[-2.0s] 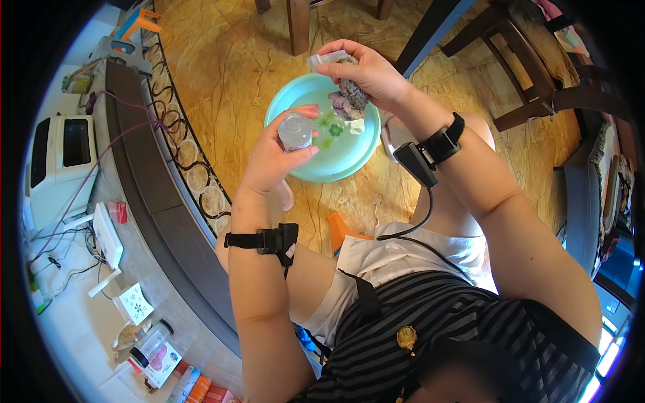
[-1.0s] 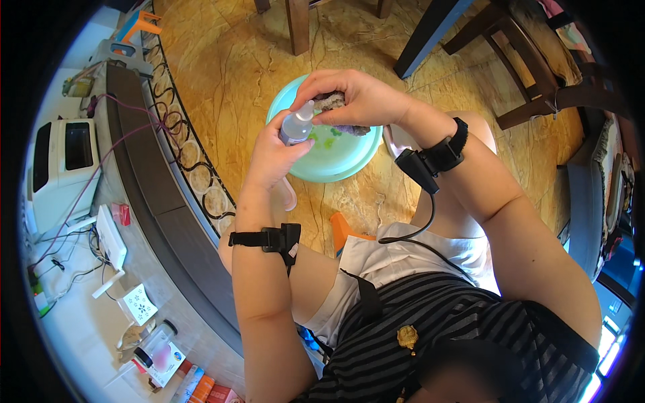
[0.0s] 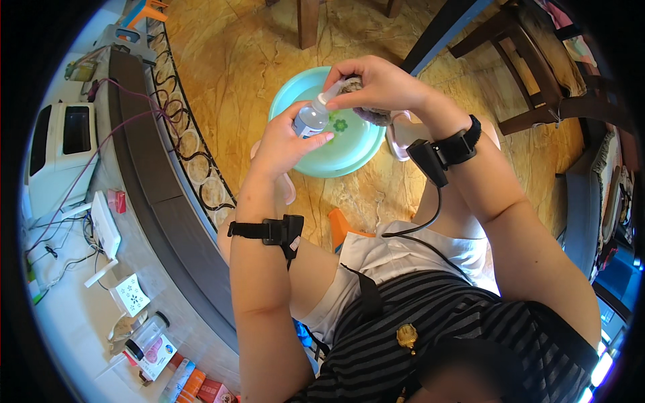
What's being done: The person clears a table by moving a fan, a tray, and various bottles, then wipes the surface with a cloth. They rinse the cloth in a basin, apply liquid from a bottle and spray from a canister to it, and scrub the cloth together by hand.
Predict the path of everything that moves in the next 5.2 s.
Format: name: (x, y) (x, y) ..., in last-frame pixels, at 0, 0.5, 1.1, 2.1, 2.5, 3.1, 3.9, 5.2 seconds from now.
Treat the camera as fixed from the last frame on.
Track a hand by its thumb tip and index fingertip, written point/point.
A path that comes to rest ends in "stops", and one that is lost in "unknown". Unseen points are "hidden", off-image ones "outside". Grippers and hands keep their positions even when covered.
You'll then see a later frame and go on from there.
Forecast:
small clear bottle with blue label: (309, 121) (311, 119) (315, 119) (314, 117) (311, 119) (315, 121) (293, 110) (278, 55)
white nozzle cap: (326, 97) (327, 92) (328, 88) (325, 80) (321, 84) (328, 89) (322, 79) (322, 52)
gray and purple knitted cloth: (365, 105) (360, 107) (360, 110) (369, 107) (361, 111) (365, 108) (344, 44) (326, 70)
left hand: (332, 135)/(321, 108) (336, 133)/(324, 108) (340, 132)/(329, 106) (337, 118)/(320, 85) (323, 100)/(322, 93) (328, 106)/(329, 99) (308, 131)/(295, 84) (258, 76)/(289, 29)
right hand: (338, 113)/(328, 94) (329, 110)/(323, 92) (327, 108)/(312, 87) (324, 71)/(337, 85) (316, 76)/(331, 90) (326, 85)/(319, 82) (360, 24)/(353, 25) (344, 39)/(332, 42)

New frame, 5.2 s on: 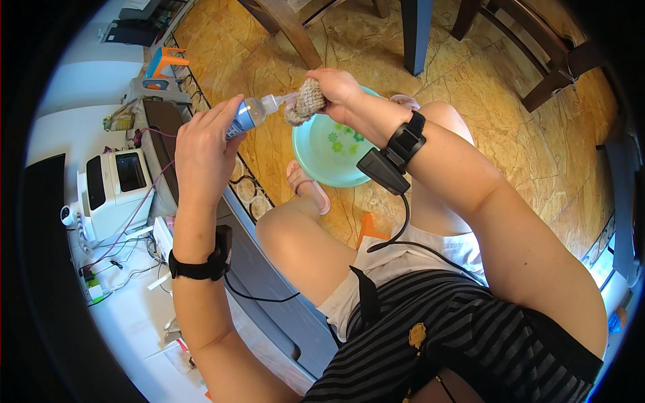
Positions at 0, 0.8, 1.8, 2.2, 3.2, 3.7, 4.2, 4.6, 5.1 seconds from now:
small clear bottle with blue label: (243, 117) (243, 121) (272, 137) (271, 140) (278, 134) (197, 202) (203, 322) (206, 314) (209, 314)
white nozzle cap: (274, 102) (271, 106) (270, 105) (278, 113) (273, 105) (165, 219) (188, 333) (194, 325) (193, 325)
gray and purple knitted cloth: (306, 101) (308, 98) (327, 108) (331, 116) (322, 116) (311, 64) (303, 68) (295, 62) (291, 57)
left hand: (236, 135)/(241, 98) (240, 137)/(242, 102) (289, 140)/(276, 116) (289, 147)/(275, 122) (300, 139)/(288, 118) (220, 185)/(200, 184) (207, 301)/(198, 310) (209, 294)/(204, 307) (218, 347)/(221, 363)
right hand: (311, 70)/(304, 75) (312, 68)/(305, 74) (290, 75)/(286, 77) (289, 100)/(287, 97) (283, 90)/(282, 93) (314, 44)/(296, 46) (310, 52)/(293, 48) (310, 53)/(286, 43) (293, 52)/(275, 51)

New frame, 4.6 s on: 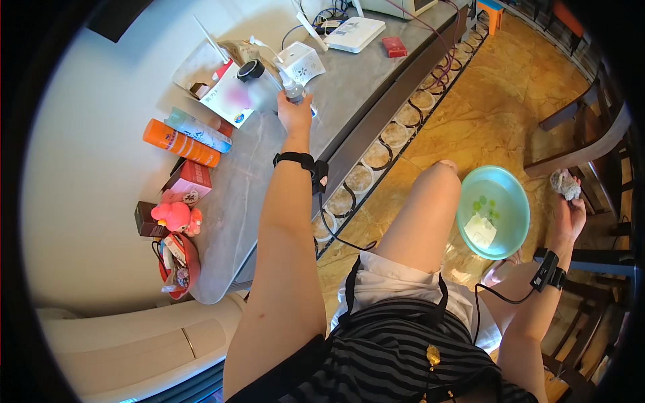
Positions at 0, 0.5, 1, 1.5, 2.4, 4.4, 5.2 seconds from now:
gray and purple knitted cloth: (565, 185) (567, 181) (548, 187) (485, 139) (378, 171) (310, 164) (342, 146)
orange and blue spray can: (184, 144) (184, 144) (183, 149) (207, 153) (327, 189) (250, 232) (209, 182)
orange plastic cap: (155, 132) (155, 132) (155, 137) (181, 113) (358, 142) (289, 144) (301, 133)
left hand: (312, 95)/(287, 90) (232, 118)/(207, 128) (185, 136)/(164, 147) (225, 135)/(198, 127) (342, 190)/(333, 157) (265, 234)/(248, 208) (206, 178)/(188, 166)
right hand: (574, 201)/(575, 177) (571, 184)/(571, 170) (566, 177)/(553, 165) (482, 102)/(469, 82) (343, 156)/(350, 129) (288, 139)/(293, 150) (342, 121)/(335, 130)

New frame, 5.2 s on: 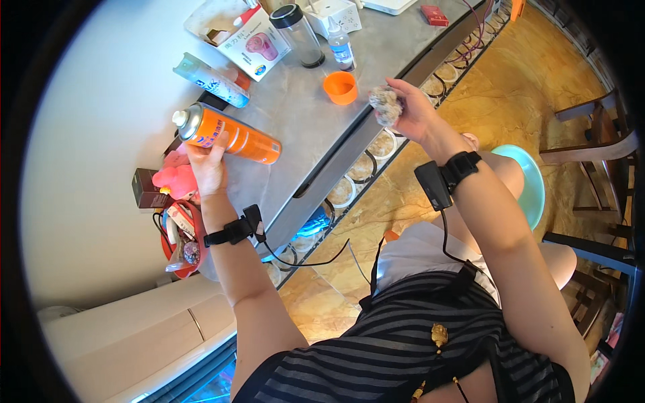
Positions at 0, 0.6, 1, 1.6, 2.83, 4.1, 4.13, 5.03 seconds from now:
gray and purple knitted cloth: (385, 106) (465, 82) (594, 160) (588, 209) (568, 190) (583, 200) stops
orange and blue spray can: (230, 136) (228, 105) hidden (599, 226) hidden (619, 218) (614, 217) (606, 254)
left hand: (225, 132)/(202, 119) (215, 69)/(153, 78) (583, 108)/(570, 29) (583, 208)/(591, 175) (624, 211)/(624, 170) (582, 199)/(601, 158) (579, 190)/(601, 159) (590, 210)/(605, 172)
right hand: (388, 80)/(378, 87) (485, 81)/(467, 67) (604, 168)/(600, 147) (595, 214)/(595, 199) (573, 197)/(571, 186) (580, 205)/(579, 196) (582, 205)/(580, 195) (587, 202)/(584, 195)

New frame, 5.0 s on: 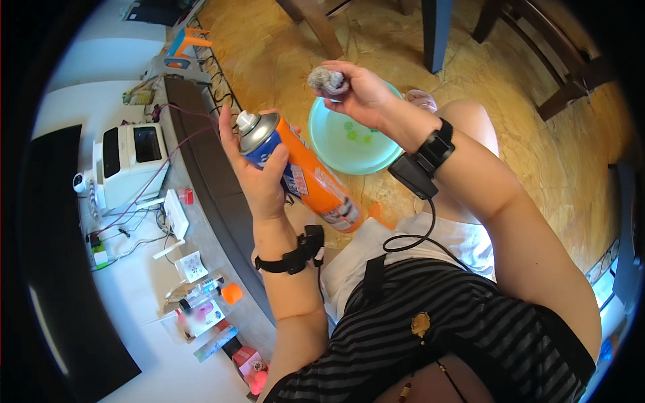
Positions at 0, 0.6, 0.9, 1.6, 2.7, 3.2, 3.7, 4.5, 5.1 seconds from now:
gray and purple knitted cloth: (328, 82) (337, 105) (338, 107) (347, 96) (336, 98) (334, 153) (319, 139) (328, 137) (334, 136)
orange and blue spray can: (300, 173) (324, 168) (327, 165) (332, 159) (248, 359) (253, 352) (244, 341) stops
left hand: (282, 149)/(233, 109) (338, 132)/(311, 104) (341, 130)/(318, 101) (347, 129)/(323, 96) (225, 362)/(224, 380) (201, 361)/(198, 364) (284, 172)/(295, 158) (322, 128)/(334, 120) (318, 127)/(325, 119)
right hand: (329, 65)/(321, 71) (340, 95)/(331, 89) (338, 96)/(327, 90) (345, 77)/(334, 76) (320, 87)/(318, 92) (326, 142)/(318, 139) (323, 130)/(310, 121) (325, 134)/(324, 128) (347, 136)/(343, 124)

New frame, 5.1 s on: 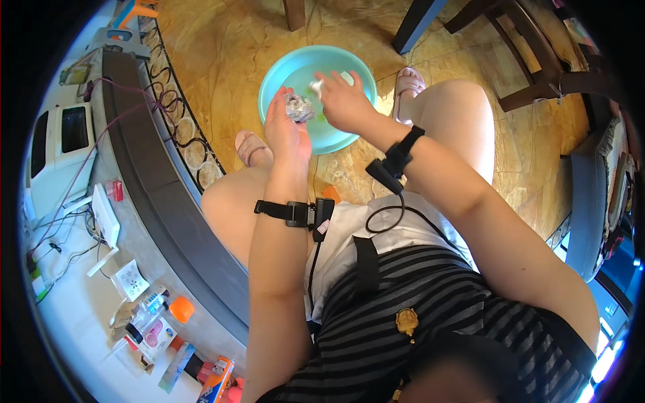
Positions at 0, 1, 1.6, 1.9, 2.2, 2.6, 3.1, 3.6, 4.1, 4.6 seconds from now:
gray and purple knitted cloth: (298, 108) (301, 104) (318, 112) (317, 109) (316, 107) (315, 104) (313, 100) (298, 117) (310, 112) (323, 106)
left hand: (282, 96)/(289, 87) (284, 86)/(295, 81) (297, 88)/(308, 76) (295, 94)/(305, 83) (270, 103)/(279, 89) (277, 94)/(288, 84) (306, 93)/(309, 83) (293, 101)/(296, 90) (287, 100)/(298, 92) (302, 89)/(314, 78)
right hand: (314, 109)/(309, 95) (301, 107)/(299, 92) (307, 80)/(301, 70) (295, 90)/(293, 70) (281, 123)/(279, 98) (291, 108)/(289, 85) (315, 77)/(315, 59) (303, 124)/(306, 123) (294, 105)/(297, 93) (304, 77)/(306, 64)

